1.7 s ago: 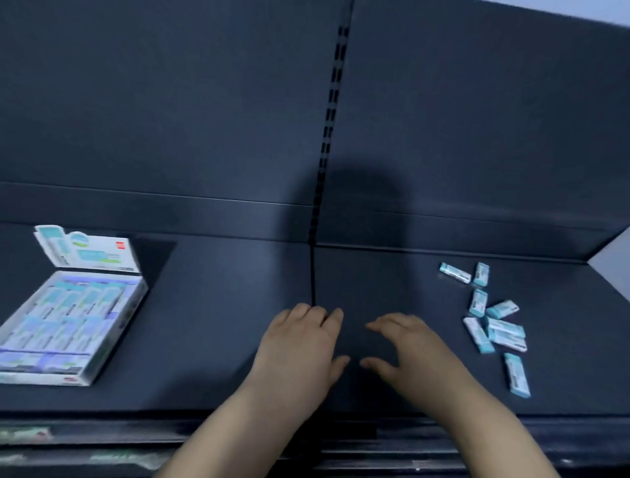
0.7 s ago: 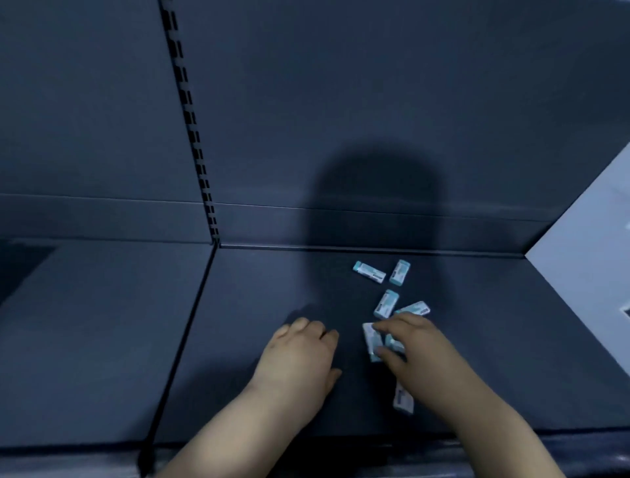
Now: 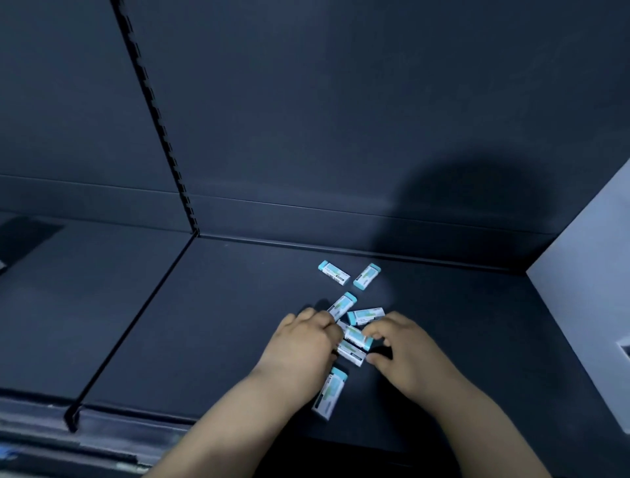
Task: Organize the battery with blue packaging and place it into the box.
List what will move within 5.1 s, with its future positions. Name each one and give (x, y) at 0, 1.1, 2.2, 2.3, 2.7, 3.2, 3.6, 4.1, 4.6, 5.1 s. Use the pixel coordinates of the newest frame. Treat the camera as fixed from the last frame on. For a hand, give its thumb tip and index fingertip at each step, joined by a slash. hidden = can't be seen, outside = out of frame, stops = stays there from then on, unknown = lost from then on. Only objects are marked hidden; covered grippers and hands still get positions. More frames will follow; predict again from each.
blue-and-white battery pack: hidden (229, 332) (237, 327) (236, 325) (220, 338) (219, 339) (232, 344) (223, 350) (221, 345) (83, 321)
blue-and-white battery pack: (349, 352) (269, 329) (264, 343) (263, 342) (261, 350) (253, 348) (259, 354) (243, 356) (234, 345) (77, 320)
blue-and-white battery pack: (355, 336) hidden (307, 336) stops
left hand: (339, 339)/(346, 321) (218, 320)/(221, 325) (236, 324)/(242, 306) (232, 319)/(239, 305) (215, 322)/(220, 319) (216, 350)/(244, 296) (232, 361)/(254, 303) (217, 365)/(245, 318) (230, 363)/(248, 304) (65, 371)/(87, 305)
right hand: (361, 351)/(356, 329) (278, 311)/(282, 314) (272, 335)/(287, 341) (268, 335)/(284, 341) (271, 340)/(266, 323) (272, 337)/(252, 326) (276, 336)/(259, 331) (229, 370)/(244, 320) (217, 356)/(235, 329) (52, 344)/(77, 286)

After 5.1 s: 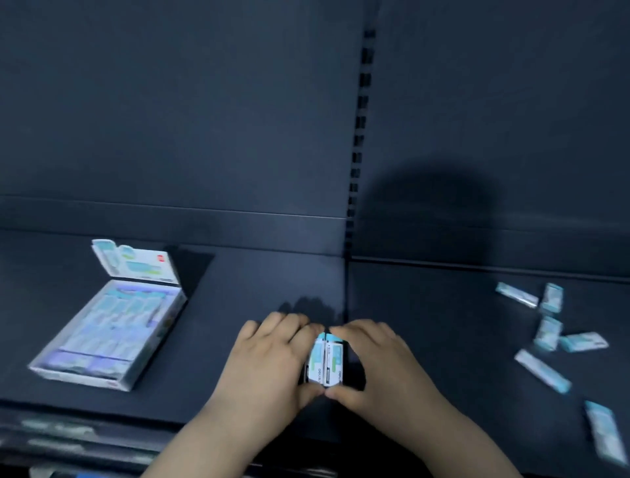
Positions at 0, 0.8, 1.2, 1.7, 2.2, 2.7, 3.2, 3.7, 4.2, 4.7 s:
blue-and-white battery pack: (317, 359) (167, 357) (106, 333) (86, 316) (71, 320) hidden hidden hidden hidden hidden
blue-and-white battery pack: (334, 360) (175, 352) (120, 329) (127, 310) (125, 313) hidden hidden hidden hidden hidden
blue-and-white battery pack: (605, 432) (605, 432) (605, 432) (605, 432) (605, 432) (605, 432) (605, 432) (605, 432) (600, 429) (612, 408)
left hand: (327, 415)/(323, 342) (163, 392)/(187, 334) (103, 370)/(127, 320) (64, 359)/(104, 324) (84, 333)/(112, 273) (181, 374)/(203, 316) (392, 372)/(394, 315) (452, 376)/(459, 333) (536, 368)/(562, 339) (539, 366)/(531, 358)
right hand: (319, 387)/(317, 323) (149, 378)/(181, 309) (97, 349)/(128, 290) (111, 322)/(140, 276) (105, 331)/(141, 278) (183, 341)/(211, 287) (383, 382)/(389, 323) (448, 400)/(454, 347) (600, 445)/(581, 373) (619, 419)/(584, 362)

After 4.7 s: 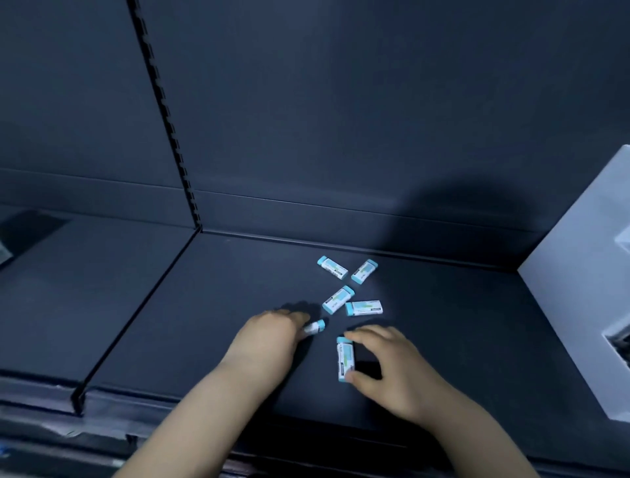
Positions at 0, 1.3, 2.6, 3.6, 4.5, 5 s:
blue-and-white battery pack: (311, 329) (303, 327) (77, 303) outside hidden hidden
blue-and-white battery pack: (345, 359) (335, 340) (55, 300) outside hidden hidden
left hand: (303, 323)/(308, 318) (302, 351)/(319, 309) (47, 349)/(77, 286) outside outside (53, 285)/(80, 242)
right hand: (340, 366)/(337, 320) (319, 356)/(327, 312) (42, 323)/(71, 266) outside outside (34, 292)/(63, 242)

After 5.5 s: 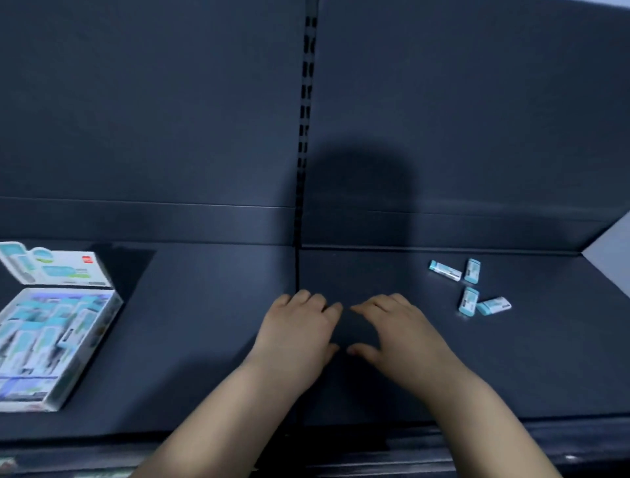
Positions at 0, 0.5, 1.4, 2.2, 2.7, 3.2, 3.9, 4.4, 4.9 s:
blue-and-white battery pack: (469, 301) (469, 301) (462, 296) (440, 312) (436, 325) (436, 330) stops
blue-and-white battery pack: (494, 306) (494, 306) (494, 304) (472, 320) (471, 329) (476, 331) (468, 321) (465, 326) (454, 329)
left hand: (347, 329)/(349, 281) (386, 331)/(389, 294) (461, 303)/(455, 290) (447, 320)/(439, 303) (439, 320)/(447, 289) (453, 337)/(439, 290) (453, 336)/(435, 289) (450, 344)/(432, 295) (451, 347)/(436, 298)
right hand: (340, 341)/(341, 293) (389, 335)/(392, 298) (482, 308)/(486, 290) (467, 332)/(448, 297) (473, 346)/(451, 307) (481, 345)/(458, 311) (459, 325)/(474, 318) (474, 336)/(456, 309) (448, 354)/(437, 305)

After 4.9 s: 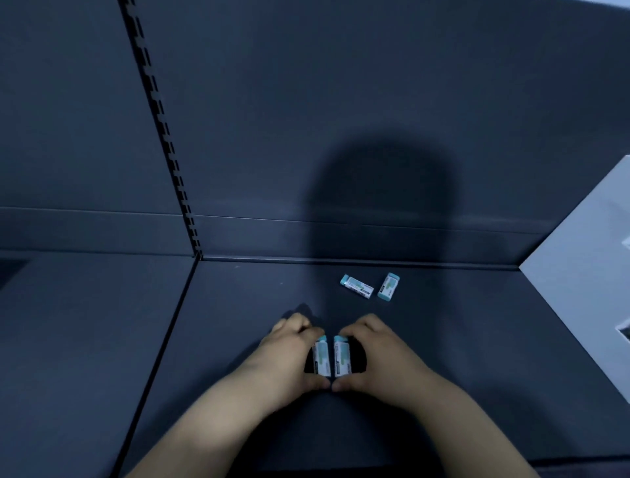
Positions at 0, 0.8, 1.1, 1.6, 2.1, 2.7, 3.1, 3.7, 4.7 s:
blue-and-white battery pack: (322, 356) (264, 449) outside outside outside outside outside hidden hidden
blue-and-white battery pack: (342, 356) (286, 433) (207, 467) outside outside outside outside outside outside
left hand: (336, 376)/(332, 318) outside/(279, 424) outside/(200, 443) outside outside outside outside outside (166, 396)/(184, 340)
right hand: (327, 385)/(332, 326) outside/(263, 390) outside/(181, 422) outside outside outside outside outside (169, 409)/(194, 350)

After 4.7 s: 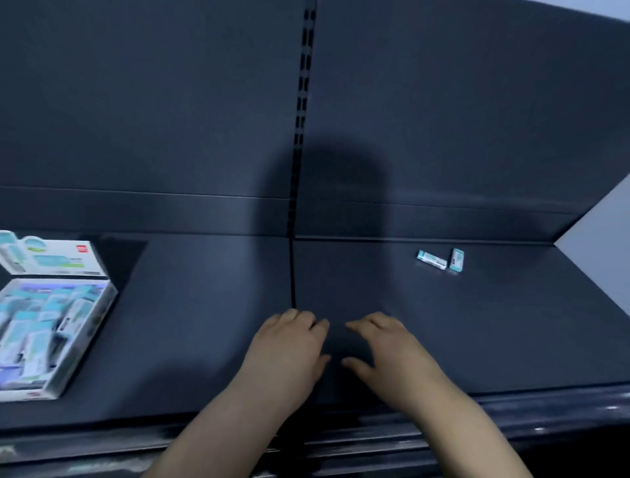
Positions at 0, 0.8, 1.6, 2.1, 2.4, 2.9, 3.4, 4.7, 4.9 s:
blue-and-white battery pack: (431, 259) (431, 259) (402, 292) (404, 293) (404, 293) (404, 293) (404, 292) (376, 312) (300, 340)
blue-and-white battery pack: (457, 260) (457, 260) (457, 260) (446, 264) (403, 288) (371, 297) (367, 310) (359, 315) (283, 343)
left hand: (335, 341)/(334, 299) (370, 311)/(369, 276) (414, 313)/(398, 285) (404, 292)/(393, 264) (372, 292)/(365, 258) (379, 310)/(369, 267) (379, 319)/(373, 270) (373, 332)/(362, 282) (296, 367)/(293, 315)
right hand: (337, 351)/(339, 308) (413, 306)/(411, 285) (412, 298)/(411, 282) (445, 280)/(439, 253) (409, 309)/(392, 274) (375, 319)/(365, 281) (399, 306)/(387, 268) (372, 332)/(354, 288) (291, 360)/(278, 308)

